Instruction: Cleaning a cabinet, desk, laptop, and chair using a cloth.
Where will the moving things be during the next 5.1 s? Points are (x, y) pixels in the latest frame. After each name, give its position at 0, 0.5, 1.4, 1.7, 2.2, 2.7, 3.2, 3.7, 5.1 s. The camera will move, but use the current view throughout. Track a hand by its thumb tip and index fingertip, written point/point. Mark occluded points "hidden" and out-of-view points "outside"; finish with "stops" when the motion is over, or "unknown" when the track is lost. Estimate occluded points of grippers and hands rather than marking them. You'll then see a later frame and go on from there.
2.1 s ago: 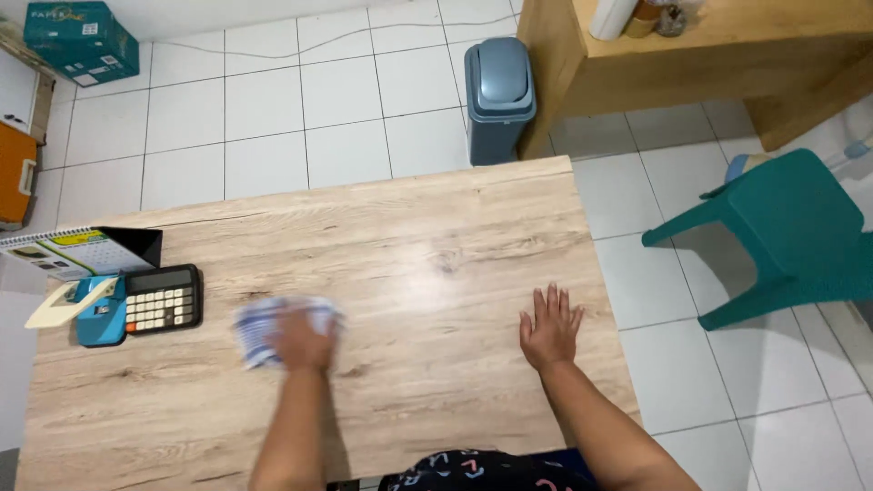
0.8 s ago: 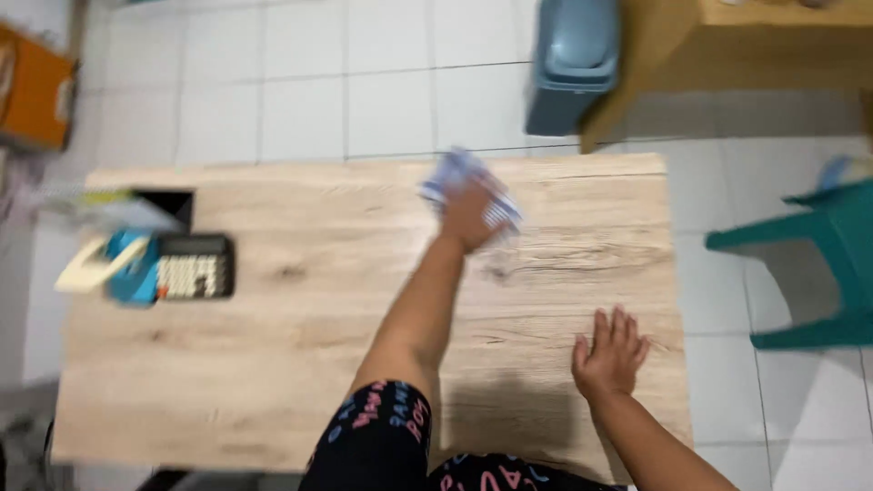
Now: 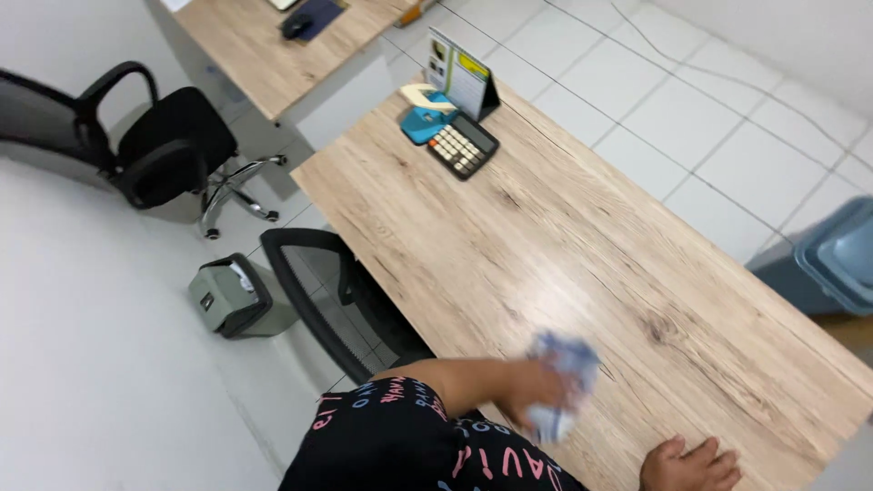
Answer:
blue and white checked cloth: (562, 382) (514, 310) (433, 235) (503, 255) (388, 182) (504, 254) (303, 137) (333, 111) (327, 161)
black mesh-back office chair: (334, 300) (334, 300) (302, 265) (304, 262) (317, 242) (306, 234) (302, 253) stops
left hand: (539, 431)/(577, 397) (537, 363)/(539, 305) (323, 231)/(321, 217) (311, 252)/(324, 214) (305, 260)/(323, 218) (258, 215)/(282, 201) (298, 161)/(307, 141) (343, 140)/(351, 113) (318, 180)/(342, 164)
right hand: (679, 441)/(711, 447) (670, 420)/(702, 415) (413, 268)/(441, 246) (473, 275)/(505, 258) (382, 211)/(404, 189) (424, 219)/(455, 208) (308, 171)/(323, 154) (365, 189)/(394, 188) (371, 194)/(397, 193)

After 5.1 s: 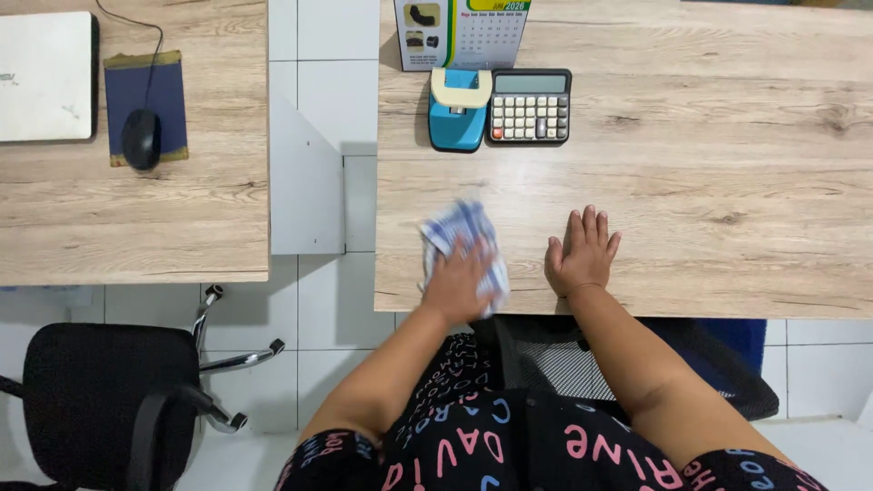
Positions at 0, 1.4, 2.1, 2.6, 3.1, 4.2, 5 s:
blue and white checked cloth: (464, 255) (441, 237) (464, 244) (560, 245) (831, 171) (558, 243) (517, 226)
left hand: (490, 284)/(482, 242) (467, 270)/(464, 228) (479, 278)/(472, 238) (551, 259)/(553, 235) (542, 311)/(495, 234) (549, 315)/(505, 232) (515, 315)/(491, 259)
right hand: (554, 240)/(576, 213) (558, 243)/(582, 214) (544, 241)/(566, 210) (587, 266)/(574, 232) (764, 173)/(807, 164) (577, 275)/(558, 244) (509, 266)/(510, 230)

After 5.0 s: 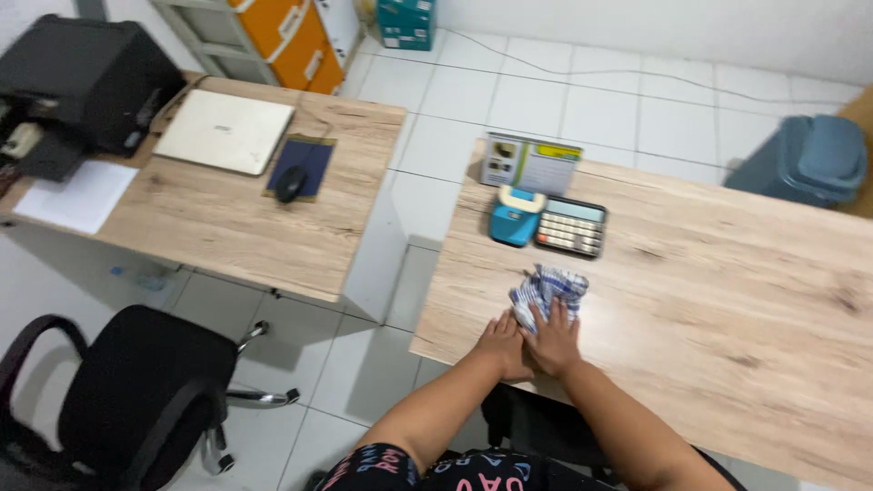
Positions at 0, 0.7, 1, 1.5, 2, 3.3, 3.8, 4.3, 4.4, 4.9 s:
blue and white checked cloth: (548, 296) (498, 291) (366, 260) (335, 202) (345, 173) (329, 195) (276, 232) (359, 177) (327, 198) (101, 309)
black mesh office chair with armrests: (136, 402) (136, 402) (136, 402) (136, 402) (136, 402) (136, 402) (136, 402) (149, 404) (166, 399) (221, 366)
left hand: (532, 370)/(520, 317) (329, 331)/(327, 304) (302, 297)/(277, 264) (300, 300)/(271, 259) (296, 299)/(270, 257) (275, 285)/(259, 248) (269, 284)/(256, 246) outside outside (0, 432)/(3, 443)
right hand: (535, 329)/(542, 300) (469, 313)/(486, 290) (366, 283)/(367, 261) (322, 237)/(327, 213) (336, 208)/(336, 182) (331, 229)/(322, 199) (281, 270)/(272, 239) (345, 210)/(349, 185) (324, 232)/(321, 208) (126, 307)/(111, 303)

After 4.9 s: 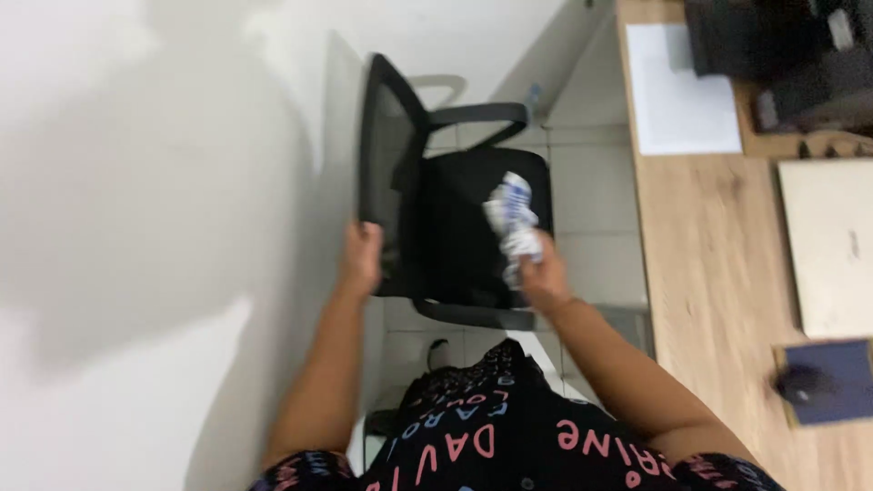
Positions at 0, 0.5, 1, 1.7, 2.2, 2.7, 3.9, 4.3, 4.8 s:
blue and white checked cloth: (513, 225) (397, 101) outside (443, 134) (434, 116) (448, 151) (465, 202) (554, 149) (526, 169)
black mesh office chair with armrests: (450, 218) (485, 202) (493, 175) (496, 169) (490, 161) (484, 166) (479, 153) (462, 144) (470, 140)
left hand: (373, 225)/(360, 209) (438, 198)/(417, 163) (458, 157)/(433, 127) (429, 140)/(421, 123) (430, 148)/(415, 125) (430, 164)/(415, 141) (437, 175)/(414, 126) (429, 179)/(420, 140) (429, 163)/(398, 128)
right hand: (524, 254)/(523, 233) (424, 108)/(405, 79) (449, 11)/outside (452, 177)/(446, 153) (437, 158)/(434, 133) (442, 182)/(436, 167) (471, 236)/(461, 218) (529, 158)/(523, 163) (492, 181)/(492, 184)

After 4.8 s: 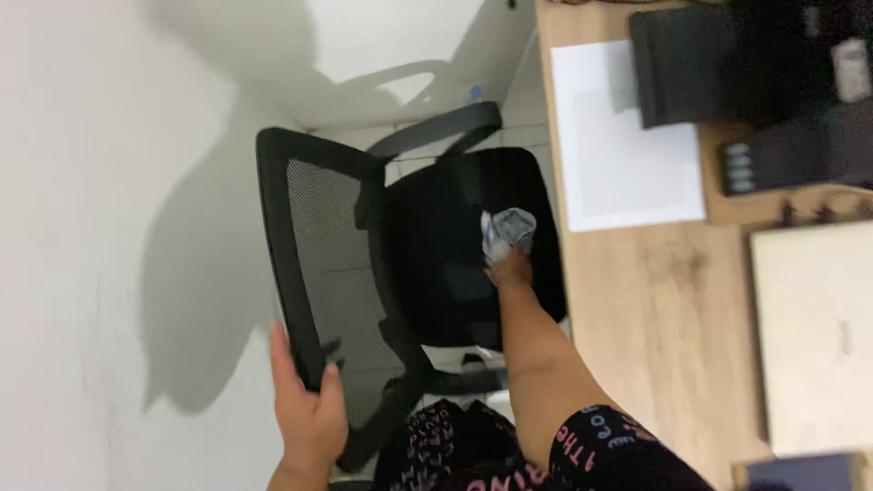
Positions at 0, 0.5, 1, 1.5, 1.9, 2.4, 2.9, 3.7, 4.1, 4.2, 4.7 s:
blue and white checked cloth: (507, 235) (476, 225) (544, 211) (659, 416) (649, 387) (623, 384) (683, 389) (691, 342) (734, 252) (719, 258) (739, 209)
black mesh office chair with armrests: (416, 259) (524, 225) (551, 159) (539, 210) (530, 183) (538, 151) stops
left hand: (332, 368)/(287, 325) (449, 249)/(432, 199) (519, 225)/(535, 187) (572, 320)/(579, 292) (586, 325)/(615, 287) (631, 336)/(697, 253) (661, 322)/(689, 246) (629, 368)/(674, 364) (694, 286)/(744, 271) (670, 302)/(718, 287) (703, 256)/(747, 232)
right hand: (464, 252)/(466, 252) (461, 269)/(461, 232) (515, 271)/(526, 242) (609, 414)/(649, 416) (605, 408)/(645, 402) (598, 422)/(635, 403) (615, 375)/(677, 391) (663, 462)/(693, 490) (657, 458)/(687, 485) (656, 460)/(685, 486) (654, 466)/(679, 487)

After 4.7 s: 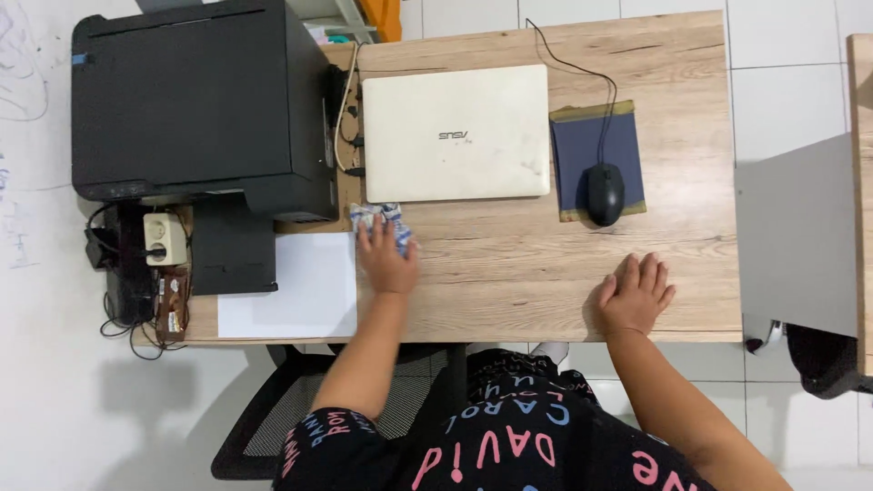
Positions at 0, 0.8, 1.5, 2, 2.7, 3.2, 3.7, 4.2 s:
blue and white checked cloth: (381, 226) (528, 284) (520, 109) (514, 94) (549, 184) (485, 221) (622, 249) (763, 204)
left hand: (420, 245)/(399, 219) (519, 321)/(534, 284) (518, 133)/(512, 96) (513, 115)/(502, 76) (541, 229)/(544, 190) (497, 259)/(485, 223) (573, 245)/(584, 227) (570, 238)/(548, 205)
right hand: (612, 277)/(632, 255) (613, 275)/(636, 253) (601, 270)/(623, 245) (604, 270)/(627, 246) (612, 261)/(637, 237) (610, 258)/(633, 235) (605, 280)/(632, 252) (704, 245)/(739, 207)

